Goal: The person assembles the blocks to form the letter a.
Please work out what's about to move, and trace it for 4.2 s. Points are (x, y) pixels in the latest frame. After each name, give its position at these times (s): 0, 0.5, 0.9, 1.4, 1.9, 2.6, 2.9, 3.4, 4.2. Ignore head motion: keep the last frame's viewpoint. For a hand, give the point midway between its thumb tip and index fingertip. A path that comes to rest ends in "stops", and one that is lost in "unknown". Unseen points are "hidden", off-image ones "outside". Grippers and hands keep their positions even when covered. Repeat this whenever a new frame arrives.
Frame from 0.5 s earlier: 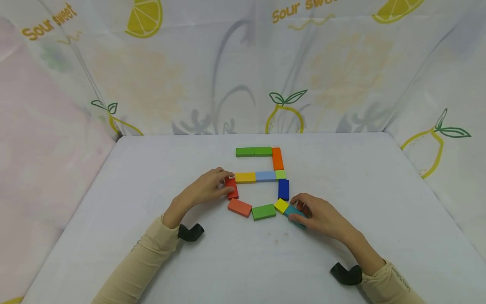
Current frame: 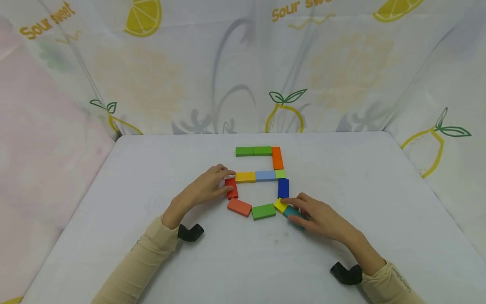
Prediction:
salmon rectangular block: (239, 207) (236, 205) (233, 203) (237, 204) (238, 204) (242, 206) (244, 207) (244, 207) (249, 210)
left hand: (230, 183) (261, 222) (264, 230) (266, 231) (267, 231) (260, 215) (230, 182) (228, 186) (251, 212)

